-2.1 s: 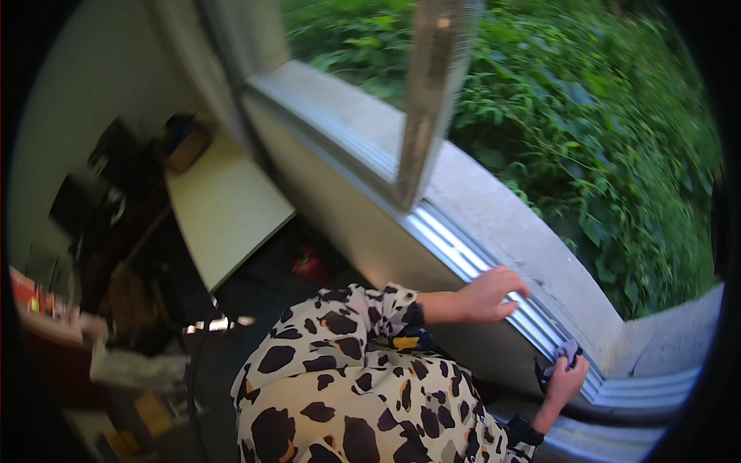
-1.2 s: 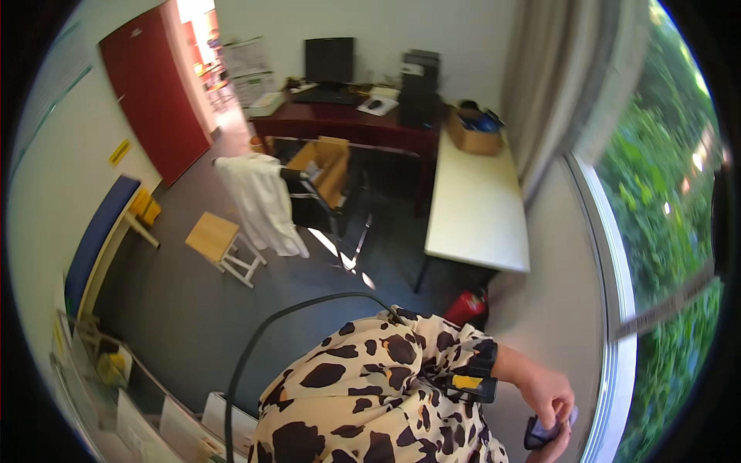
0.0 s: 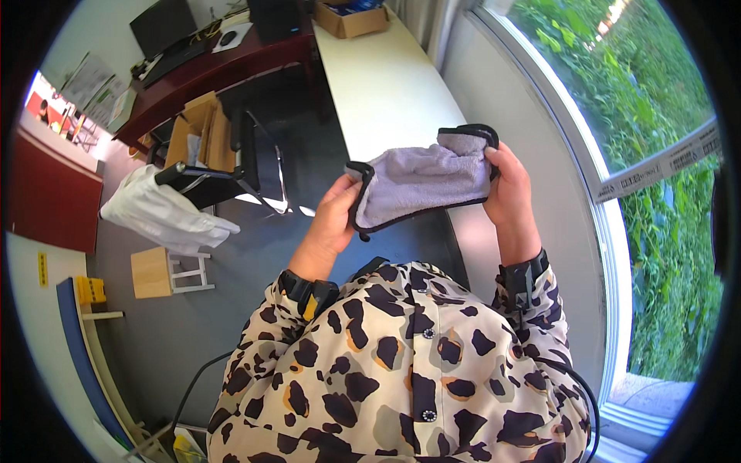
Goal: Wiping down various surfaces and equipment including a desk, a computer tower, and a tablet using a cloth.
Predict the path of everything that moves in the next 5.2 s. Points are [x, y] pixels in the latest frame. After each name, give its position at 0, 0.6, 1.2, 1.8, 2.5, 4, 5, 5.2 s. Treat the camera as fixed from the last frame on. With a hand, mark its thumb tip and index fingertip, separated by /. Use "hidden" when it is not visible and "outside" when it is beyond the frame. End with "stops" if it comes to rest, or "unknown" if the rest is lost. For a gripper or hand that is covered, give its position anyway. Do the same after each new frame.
grey cloth with black trim: [421, 182] [428, 194] [361, 192] [389, 164] [390, 131] [442, 130] [372, 141] [379, 138]
left hand: [357, 179]/[366, 168] [399, 168]/[403, 159] [383, 209]/[375, 187] [332, 162]/[339, 149] [348, 159]/[358, 152] [297, 227]/[294, 225] [276, 180]/[274, 174] [165, 164]/[155, 148]
right hand: [489, 147]/[474, 137] [456, 152]/[441, 142] [377, 193]/[368, 198] [448, 112]/[438, 118] [453, 158]/[446, 155] [433, 141]/[434, 125] [359, 157]/[355, 138] [369, 153]/[363, 135]

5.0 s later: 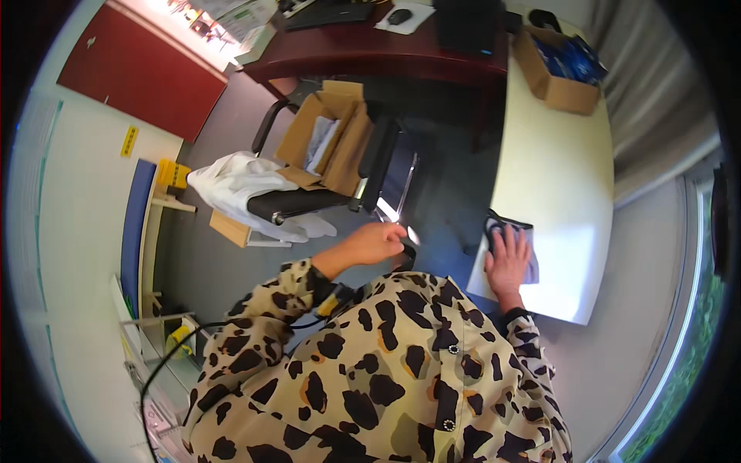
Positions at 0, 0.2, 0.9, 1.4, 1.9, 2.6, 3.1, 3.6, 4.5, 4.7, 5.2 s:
grey cloth with black trim: [512, 243] [519, 244] [523, 245] [520, 245] [526, 230] [553, 234] [526, 206] [595, 268] [553, 252] [592, 281] [524, 210]
black office chair with armrests: [330, 179] [330, 179] [319, 177] [310, 179] [321, 167] [405, 114] hidden hidden hidden hidden hidden
left hand: [399, 246]/[401, 232] [286, 184]/[279, 159] [259, 196]/[258, 195] [228, 200]/[233, 200] [213, 192]/[199, 186] [409, 103]/[415, 90] [507, 81]/[503, 87] [540, 77]/[523, 89] [534, 76]/[527, 84] stops
right hand: [490, 250]/[498, 229] [502, 252]/[508, 230] [503, 249]/[514, 228] [502, 249]/[513, 229] [511, 231]/[521, 212] [538, 238]/[550, 222] [510, 202]/[527, 192] [596, 251]/[605, 254] [544, 242]/[560, 241] [594, 264]/[604, 272] [513, 210]/[525, 196]

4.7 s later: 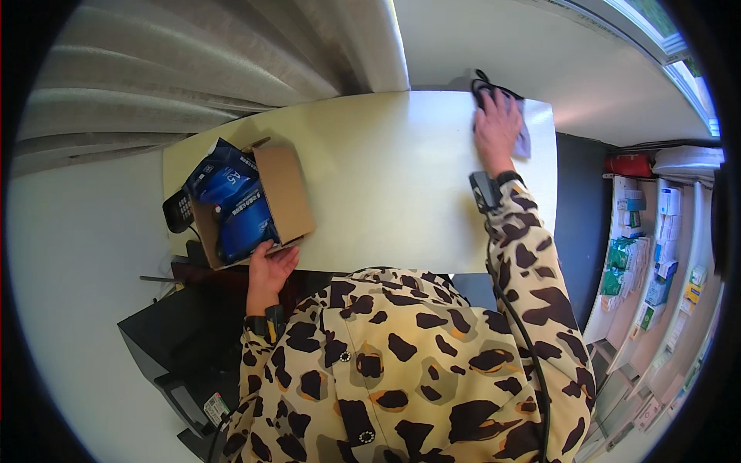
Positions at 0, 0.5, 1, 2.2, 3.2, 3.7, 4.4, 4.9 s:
grey cloth with black trim: [501, 112] [450, 229] [458, 231] hidden [350, 103] [363, 118] [331, 215] [323, 145]
cardboard box of blue paper packs: [248, 205] [248, 204] [248, 203] [514, 168] [486, 143] stops
left hand: [268, 238]/[279, 238] [269, 239]/[280, 239] [261, 238]/[273, 234] [458, 180]/[446, 164] [313, 272]/[311, 266] [323, 261]/[329, 268] [331, 264]/[332, 261] [281, 199]/[269, 191]
right hand: [479, 111]/[484, 93] [453, 243]/[435, 233] [454, 247]/[441, 232] [433, 260]/[416, 242] [346, 117]/[334, 102] [356, 135]/[340, 119] [344, 226]/[330, 234] [327, 160]/[308, 151]

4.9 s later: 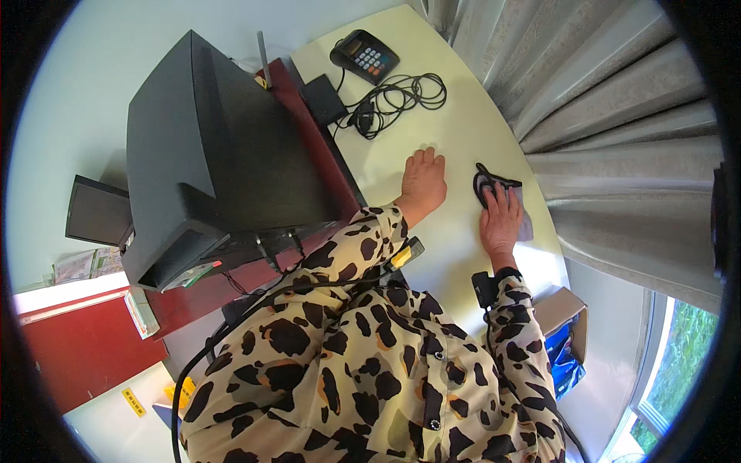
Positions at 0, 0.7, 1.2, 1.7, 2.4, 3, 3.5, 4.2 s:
grey cloth with black trim: [500, 200] [501, 201] [499, 200] [497, 202] [500, 202] [448, 70] [389, 22] [446, 86]
black keypad terminal: [365, 57] [365, 57] [363, 56] [349, 72] stops
left hand: [437, 178]/[438, 161] [423, 86]/[417, 71] [382, 77]/[375, 74] [368, 94]/[364, 94] [438, 165]/[441, 139] [440, 174]/[444, 145] stops
right hand: [487, 208]/[489, 187] [488, 214]/[490, 193] [485, 214]/[486, 191] [484, 213]/[486, 191] [486, 212]/[486, 190] [447, 83]/[436, 68] [389, 32]/[382, 22] [455, 95]/[444, 82]

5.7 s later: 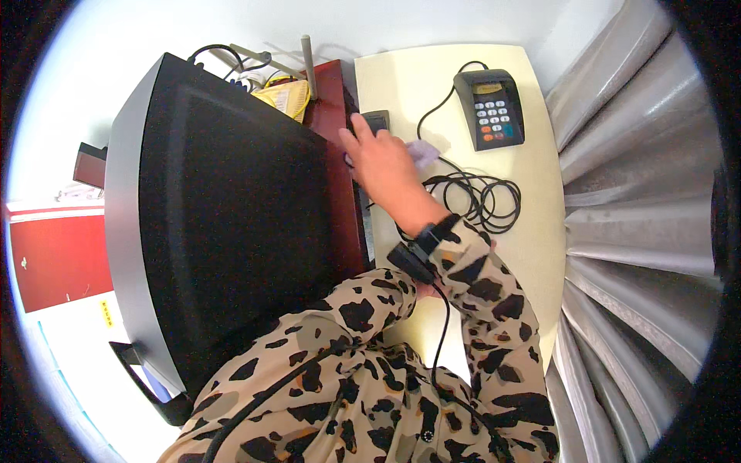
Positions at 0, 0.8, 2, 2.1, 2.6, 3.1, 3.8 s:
grey cloth with black trim: [408, 155] [421, 154] [353, 128] [358, 160] [541, 207] [418, 295] hidden
flat black rectangular device: [373, 130] [397, 129] [427, 145] stops
left hand: [468, 282]/[478, 264] [461, 285]/[465, 271] [464, 286]/[467, 269] [467, 285]/[474, 266] [472, 270]/[490, 243] [466, 231]/[471, 231] [468, 438]/[478, 405]
right hand: [358, 159]/[356, 138] [380, 167]/[374, 141] [363, 140]/[359, 139] [363, 169]/[359, 166] [542, 228]/[550, 208] [423, 311]/[420, 298] [402, 360]/[412, 344]

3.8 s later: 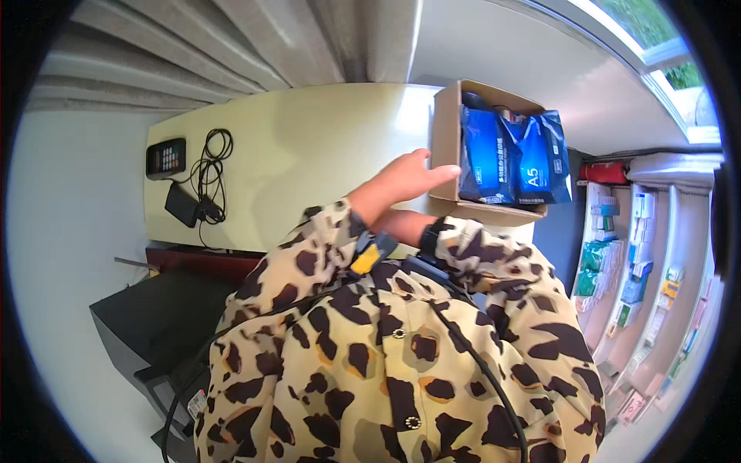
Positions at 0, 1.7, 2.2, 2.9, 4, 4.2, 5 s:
grey cloth with black trim: hidden [529, 143] [417, 218] [221, 267] [118, 339] [151, 373] [139, 335]
cardboard box of blue paper packs: [500, 153] [264, 161] [255, 182] stops
left hand: [454, 166]/[424, 154] [259, 217]/[251, 200] [319, 265]/[321, 257] [261, 383]/[253, 379] [194, 396]/[175, 412] [192, 398]/[174, 414] unknown
right hand: [353, 240]/[340, 227] [523, 163]/[524, 147] [438, 239]/[426, 227] [223, 262]/[203, 247] [116, 331]/[117, 338] [144, 358]/[149, 371] [143, 322]/[143, 335]

